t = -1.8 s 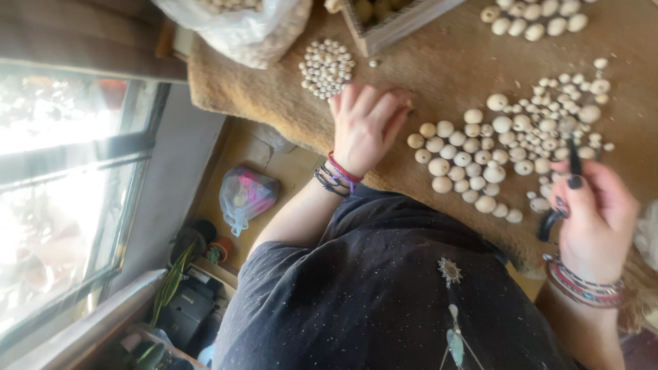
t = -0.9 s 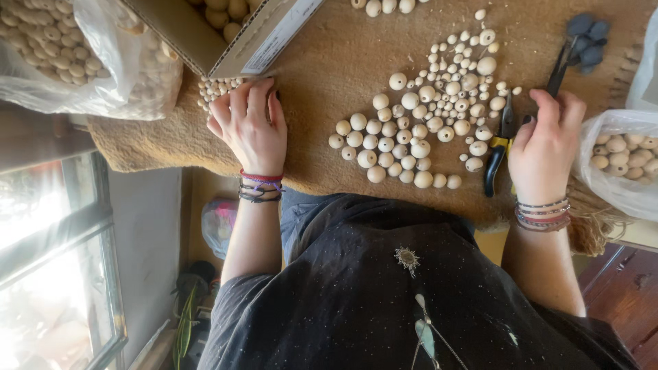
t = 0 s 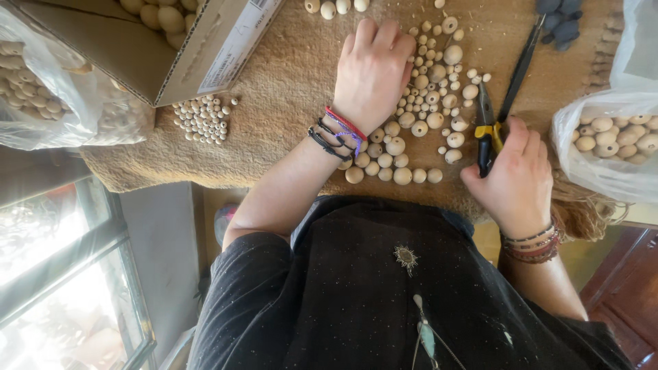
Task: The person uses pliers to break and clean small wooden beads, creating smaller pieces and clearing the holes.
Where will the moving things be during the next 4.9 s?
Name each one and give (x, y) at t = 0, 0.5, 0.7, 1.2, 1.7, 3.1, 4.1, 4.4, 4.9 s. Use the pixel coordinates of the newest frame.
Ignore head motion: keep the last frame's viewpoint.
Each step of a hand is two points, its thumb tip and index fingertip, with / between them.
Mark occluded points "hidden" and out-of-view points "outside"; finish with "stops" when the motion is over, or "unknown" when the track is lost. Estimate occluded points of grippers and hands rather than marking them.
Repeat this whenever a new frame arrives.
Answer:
left hand: (402, 58)/(404, 47) (387, 48)/(390, 47) (381, 49)/(381, 51) (388, 63)/(388, 67) (435, 86)/(438, 90) (413, 93)/(419, 77) (462, 181)/(463, 128) (462, 159)/(467, 113) (461, 151)/(475, 119)
right hand: (475, 168)/(513, 119) (501, 169)/(517, 118) (501, 171)/(515, 118) (487, 166)/(511, 117) (463, 161)/(502, 114) (634, 159)/(657, 128) (474, 165)/(482, 147) (468, 155)/(479, 147) (468, 158)/(475, 147)

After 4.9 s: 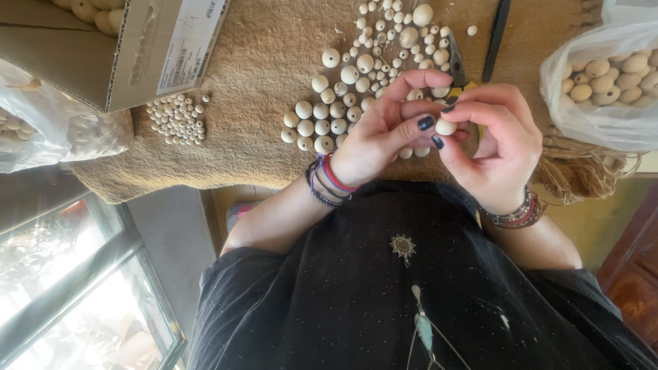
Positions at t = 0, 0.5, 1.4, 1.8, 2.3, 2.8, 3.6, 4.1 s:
large wooden bead: hidden hidden (441, 126) (446, 127) (447, 121) (501, 42) (453, 125) (452, 131)
large wooden bead: hidden hidden hidden hidden hidden hidden (420, 118) (429, 133)
left hand: (432, 121)/(446, 84) (396, 89)/(412, 80) (432, 138)/(455, 114) (453, 146)/(443, 119) (440, 154)/(448, 109) (386, 95)/(394, 78) (420, 121)/(423, 105) (429, 137)/(437, 120)
right hand: (443, 127)/(450, 115) (624, 101)/(638, 69) (439, 127)/(447, 113) (442, 129)/(455, 113) (445, 125)/(454, 109) (495, 50)/(504, 30) (420, 143)/(427, 110) (436, 145)/(431, 109)

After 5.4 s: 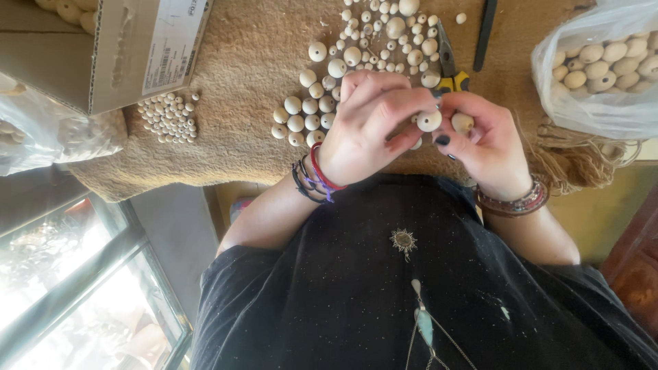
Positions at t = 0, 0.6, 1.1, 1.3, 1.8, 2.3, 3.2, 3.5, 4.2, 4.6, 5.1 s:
large wooden bead: hidden (468, 144) (498, 118) (491, 131) (471, 140) (463, 143) (450, 150) (450, 111) hidden hidden hidden
large wooden bead: (463, 122) (475, 132) (508, 99) (491, 112) hidden hidden (434, 136) (431, 97) hidden hidden hidden
large wooden bead: (429, 120) (419, 124) (513, 80) (497, 95) hidden hidden (455, 124) (455, 86) hidden hidden hidden
large wooden bead: (431, 79) (431, 79) (431, 79) (432, 79) (428, 107) (426, 119) (413, 103) (408, 79) hidden hidden hidden
large wooden bead: (409, 5) (409, 5) (409, 5) (409, 5) (409, 5) (409, 5) (409, 5) (409, 5) (409, 5) (409, 5) (412, 24)
left hand: (419, 107)/(428, 99) (430, 129)/(421, 120) (414, 88)/(431, 61) (424, 95)/(430, 65) (421, 110)/(429, 103) (422, 124)/(431, 105) (409, 116)/(418, 86) (408, 98)/(413, 58) (311, 51)/(324, 22) (384, 36)/(398, 6) (386, 38)/(417, 0)
right hand: (440, 137)/(434, 115) (421, 138)/(438, 120) (514, 75)/(493, 90) (504, 94)/(483, 101) (467, 103)/(453, 99) (444, 137)/(444, 103) (466, 86)/(417, 107) (472, 54)/(420, 49) outside (486, 52)/(480, 20) (470, 64)/(465, 34)

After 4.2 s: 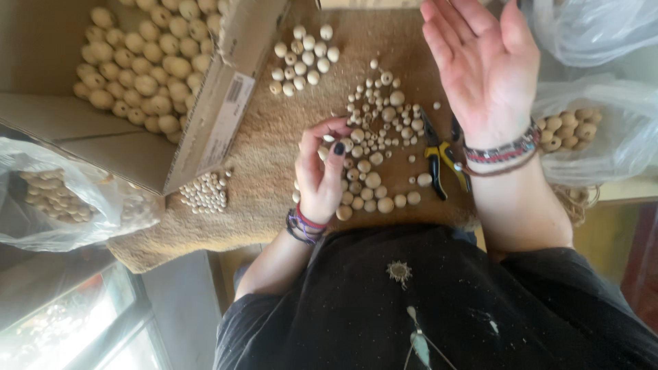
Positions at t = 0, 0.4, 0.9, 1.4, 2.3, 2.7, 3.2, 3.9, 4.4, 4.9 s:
large wooden bead: (397, 99) (397, 99) (401, 114) (406, 133) (474, 139) (479, 156) hidden hidden hidden (469, 176)
large wooden bead: (424, 180) (424, 180) (424, 180) (424, 180) (424, 180) (429, 175) (430, 189) (433, 191) (445, 188) (469, 161)
left hand: (336, 145)/(342, 124) (381, 125)/(390, 105) (382, 125)/(403, 100) (405, 130)/(405, 99) (421, 166)/(430, 155) (432, 179)/(432, 169) (422, 204)/(429, 178) (426, 204)/(430, 179) (427, 193)/(448, 174) (409, 193)/(414, 196)
right hand: (516, 1)/outside (460, 135)/(451, 113) (450, 143)/(442, 122) (443, 149)/(442, 130) (471, 143)/(482, 130) (475, 161)/(489, 147) (483, 183)/(477, 191) (436, 203)/(439, 177) (434, 192)/(448, 173) (478, 157)/(459, 159)

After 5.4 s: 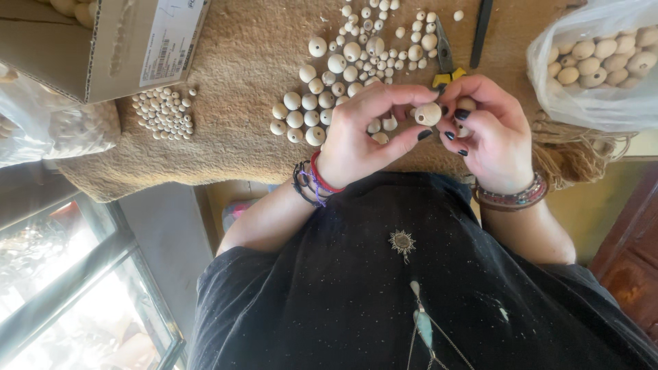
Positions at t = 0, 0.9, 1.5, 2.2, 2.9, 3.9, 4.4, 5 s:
large wooden bead: (463, 129) (454, 77) (447, 36) hidden hidden hidden hidden hidden
large wooden bead: (428, 114) (418, 112) outside hidden hidden hidden hidden hidden
large wooden bead: (336, 63) (336, 63) (336, 63) (313, 46) (366, 97) (390, 88) (399, 84) (395, 80)
large wooden bead: (318, 46) (318, 46) (318, 46) (318, 46) (318, 46) (353, 84) (376, 86) (380, 85)
left hand: (421, 127)/(428, 98) (400, 112)/(421, 92) (303, 51)/(327, 34) (316, 60)/(315, 35) (349, 103)/(369, 76) (342, 100)/(344, 69) (361, 102)/(363, 74) (377, 97)/(366, 75)
right hand: (459, 123)/(443, 105) (411, 112)/(427, 90) outside outside (367, 103)/(370, 80) (388, 99)/(391, 76) (400, 93)/(409, 64) (396, 90)/(404, 68)

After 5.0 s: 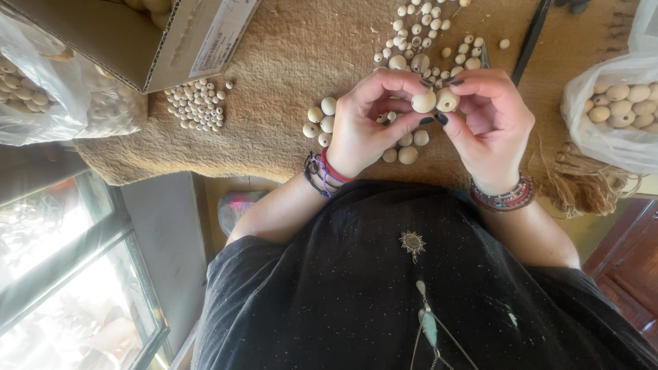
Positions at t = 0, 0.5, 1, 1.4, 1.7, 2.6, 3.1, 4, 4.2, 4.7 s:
large wooden bead: (447, 100) (453, 100) (466, 99) (463, 98) (467, 102) hidden hidden hidden hidden hidden
large wooden bead: hidden hidden hidden hidden hidden hidden hidden (382, 80) (380, 82) (405, 97)
large wooden bead: hidden hidden hidden hidden hidden hidden hidden hidden (400, 74) (454, 105)
left hand: (425, 113)/(420, 92) (420, 112)/(429, 82) (417, 113)/(426, 83) (411, 101)/(426, 74) (417, 111)/(428, 84) (631, 98)/outside (375, 77)/(391, 76) (377, 88)/(388, 49) (376, 93)/(373, 55) (393, 106)/(409, 83)
right hand: (445, 110)/(457, 89) (447, 111)/(454, 85) (458, 113)/(475, 86) (468, 113)/(462, 82) (462, 119)/(468, 88) outside (474, 132)/(466, 126) (409, 73)/(398, 60) (407, 75)/(402, 63) (462, 118)/(453, 91)

